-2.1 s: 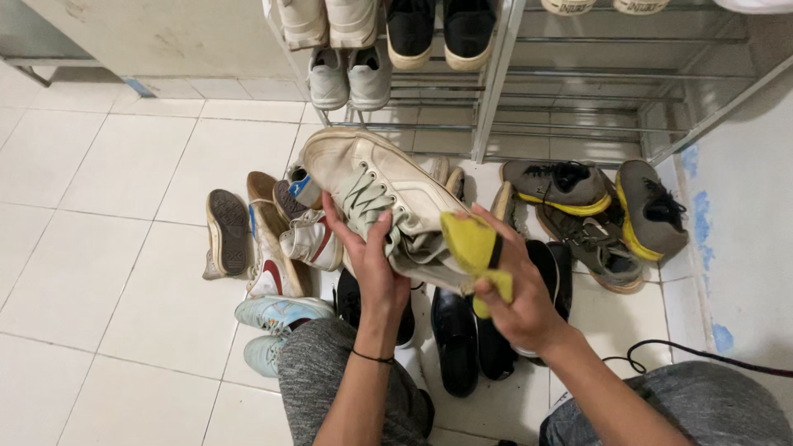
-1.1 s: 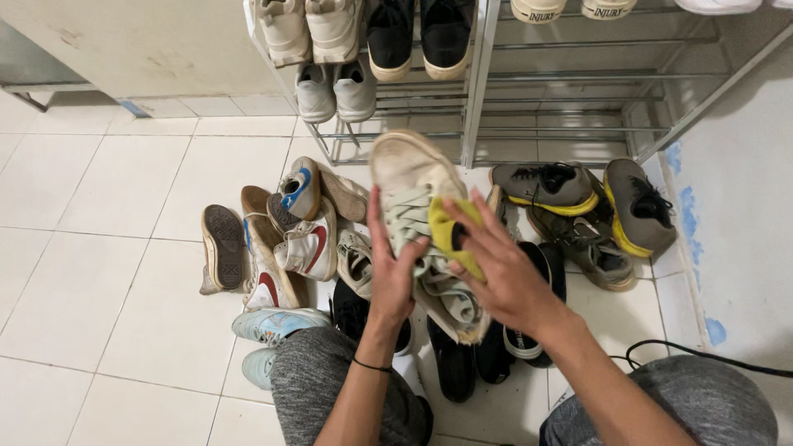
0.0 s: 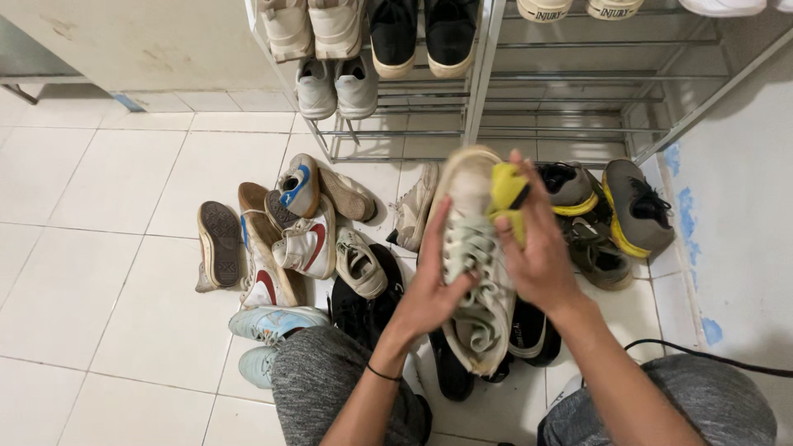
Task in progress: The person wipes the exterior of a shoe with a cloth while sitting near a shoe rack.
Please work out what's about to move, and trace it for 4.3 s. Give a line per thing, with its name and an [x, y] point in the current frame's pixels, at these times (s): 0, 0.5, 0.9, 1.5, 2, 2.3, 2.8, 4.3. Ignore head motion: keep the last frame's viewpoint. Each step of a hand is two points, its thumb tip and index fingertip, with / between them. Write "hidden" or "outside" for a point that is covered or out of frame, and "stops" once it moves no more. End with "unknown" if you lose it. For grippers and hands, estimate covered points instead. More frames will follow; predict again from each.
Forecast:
off-white sneaker with pale green laces: [473, 258] [473, 278] [475, 277] [354, 238] [374, 221] [411, 187] [398, 157] [468, 78]
off-white sneaker with pale green laces: [361, 264] [361, 264] [361, 264] [361, 264] [361, 264] [361, 264] [361, 264] [385, 212]
yellow cloth with black trim: [508, 198] [488, 232] [541, 190] [466, 249] [486, 248] [484, 247] [459, 254] [589, 181]
left hand: [474, 277]/[445, 196] [481, 322]/[493, 254] [476, 298]/[489, 220] [399, 238]/[356, 189] [437, 226]/[388, 207] [435, 238]/[416, 204] [412, 193]/[404, 164] [392, 202]/[384, 193]
right hand: [504, 218]/[511, 164] [472, 250]/[477, 229] [551, 185]/[534, 194] [440, 275]/[455, 226] [471, 237]/[482, 219] [470, 212]/[484, 216] [448, 205]/[445, 209] [635, 155]/[608, 144]

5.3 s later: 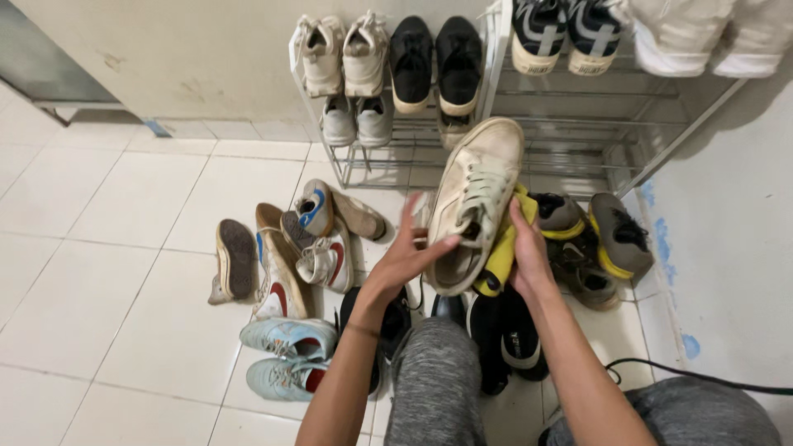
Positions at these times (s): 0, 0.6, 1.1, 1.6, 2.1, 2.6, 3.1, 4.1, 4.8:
off-white sneaker with pale green laces: [475, 204] [485, 223] [469, 231] [477, 238] [460, 239] [459, 244] [448, 230] [432, 229] [458, 245]
yellow cloth with black trim: [506, 245] [538, 182] [472, 260] [522, 200] [469, 258] [492, 221] [447, 289] [442, 306] [500, 223]
left hand: [449, 243]/[408, 199] [461, 228]/[448, 188] [440, 241]/[437, 209] [442, 236]/[448, 204] [430, 236]/[434, 203] [429, 233]/[450, 226] [408, 225]/[434, 219] [387, 222]/[423, 210] [440, 244]/[443, 207]
right hand: [515, 200]/[502, 192] [530, 206]/[535, 172] [473, 289]/[468, 264] [515, 229]/[534, 184] [467, 290]/[471, 272] [488, 247]/[488, 221] [452, 309]/[465, 301] [444, 335]/[464, 325] [493, 250]/[493, 218]

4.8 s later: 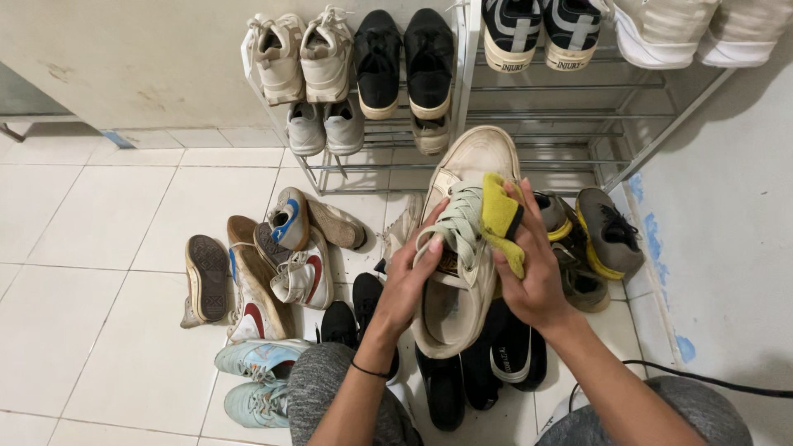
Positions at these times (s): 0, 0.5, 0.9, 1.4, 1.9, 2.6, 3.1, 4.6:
off-white sneaker with pale green laces: [463, 240] [432, 223] [433, 226] [416, 225] [417, 225] [453, 232] [456, 236] [455, 274]
yellow cloth with black trim: [502, 221] [443, 300] [460, 261] [432, 301] [447, 277] [477, 255] [473, 253] [490, 226]
left hand: [441, 242]/[444, 204] [383, 217]/[408, 191] [384, 215]/[416, 202] [368, 214]/[406, 207] [375, 222]/[410, 213] [402, 224]/[437, 211] [411, 229]/[435, 208] [402, 222]/[443, 217]
right hand: [494, 247]/[495, 215] [445, 350]/[435, 314] [466, 288]/[451, 259] [428, 337]/[424, 323] [445, 313]/[438, 296] [487, 288]/[497, 228] [477, 294]/[467, 254] [498, 256]/[494, 217]

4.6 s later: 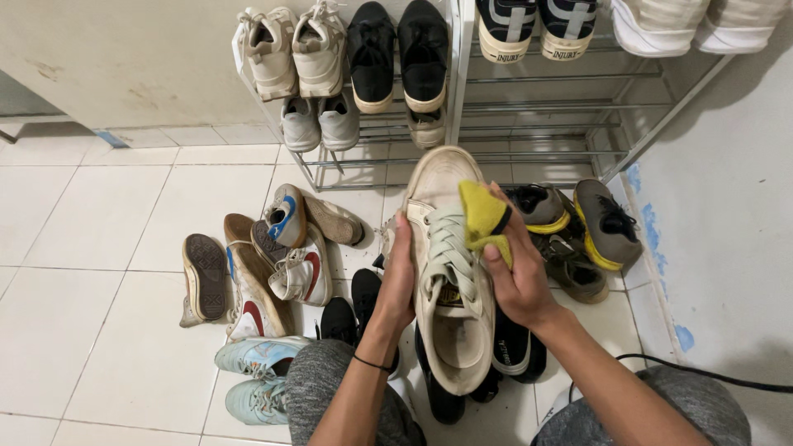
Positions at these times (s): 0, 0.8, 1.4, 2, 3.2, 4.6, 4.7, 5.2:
off-white sneaker with pale green laces: [451, 266] [463, 285] [464, 297] stops
yellow cloth with black trim: [484, 218] [502, 199] [490, 202] [485, 203] [477, 204] [489, 191] [481, 200] [484, 201]
left hand: [396, 216]/[438, 209] [422, 222]/[440, 205] [441, 234]/[448, 216] [444, 237]/[448, 214] [456, 242]/[452, 213] [452, 244]/[458, 226] [451, 245]/[457, 229] [439, 236]/[469, 237]
right hand: [493, 248]/[489, 209] [506, 233]/[501, 198] [484, 236]/[493, 225] [475, 246]/[486, 236] [466, 242]/[476, 227] [487, 218]/[482, 191] [475, 232]/[465, 207] [484, 235]/[469, 210]

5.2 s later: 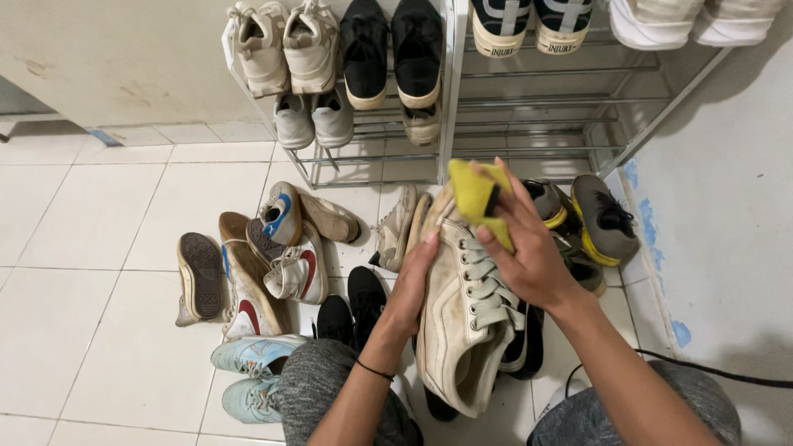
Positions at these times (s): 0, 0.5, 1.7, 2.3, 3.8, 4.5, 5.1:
off-white sneaker with pale green laces: [463, 297] [458, 294] [447, 285] [464, 299] [424, 249] [405, 243] [419, 251]
yellow cloth with black trim: [478, 198] [477, 200] [459, 231] [520, 188] [439, 276] [430, 282] [429, 257]
left hand: [433, 233]/[464, 234] [421, 230]/[458, 228] [406, 226]/[441, 219] [441, 242]/[465, 246] [373, 223]/[417, 213] [351, 223]/[395, 204] [371, 224]/[393, 204]
right hand: [477, 232]/[463, 207] [476, 231]/[464, 201] [465, 265]/[447, 240] [526, 195]/[521, 176] [466, 304]/[430, 303] [454, 324]/[417, 290] [432, 284]/[417, 244]

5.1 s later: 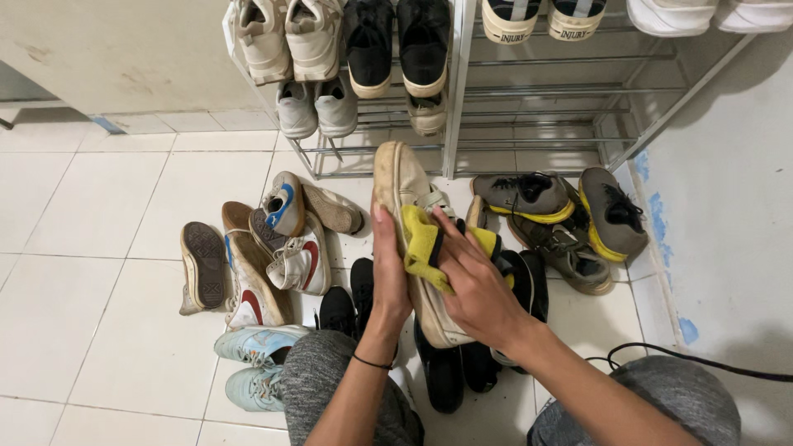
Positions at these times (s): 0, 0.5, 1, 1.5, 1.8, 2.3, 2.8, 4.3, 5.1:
off-white sneaker with pale green laces: [424, 242] [398, 229] [404, 229] [405, 230] [401, 230] [411, 229] [374, 219] [368, 220] [390, 225]
yellow cloth with black trim: [434, 248] [425, 270] [430, 267] [426, 264] [429, 270] [427, 256] [433, 281] [433, 282] [427, 279]
left hand: [375, 213]/[398, 194] [339, 214]/[382, 191] [354, 208]/[386, 188] [355, 215]/[377, 192] [381, 208]/[358, 190] [397, 216]/[390, 197] [346, 206]/[350, 192] [335, 207]/[351, 190] [358, 211]/[374, 198]
right hand: [436, 275]/[422, 234] [453, 306]/[409, 263] [453, 307]/[416, 263] [455, 297]/[422, 255] [456, 305]/[431, 278] [452, 285]/[421, 245] [451, 311]/[427, 291] [464, 312]/[431, 294] [453, 306]/[430, 288]

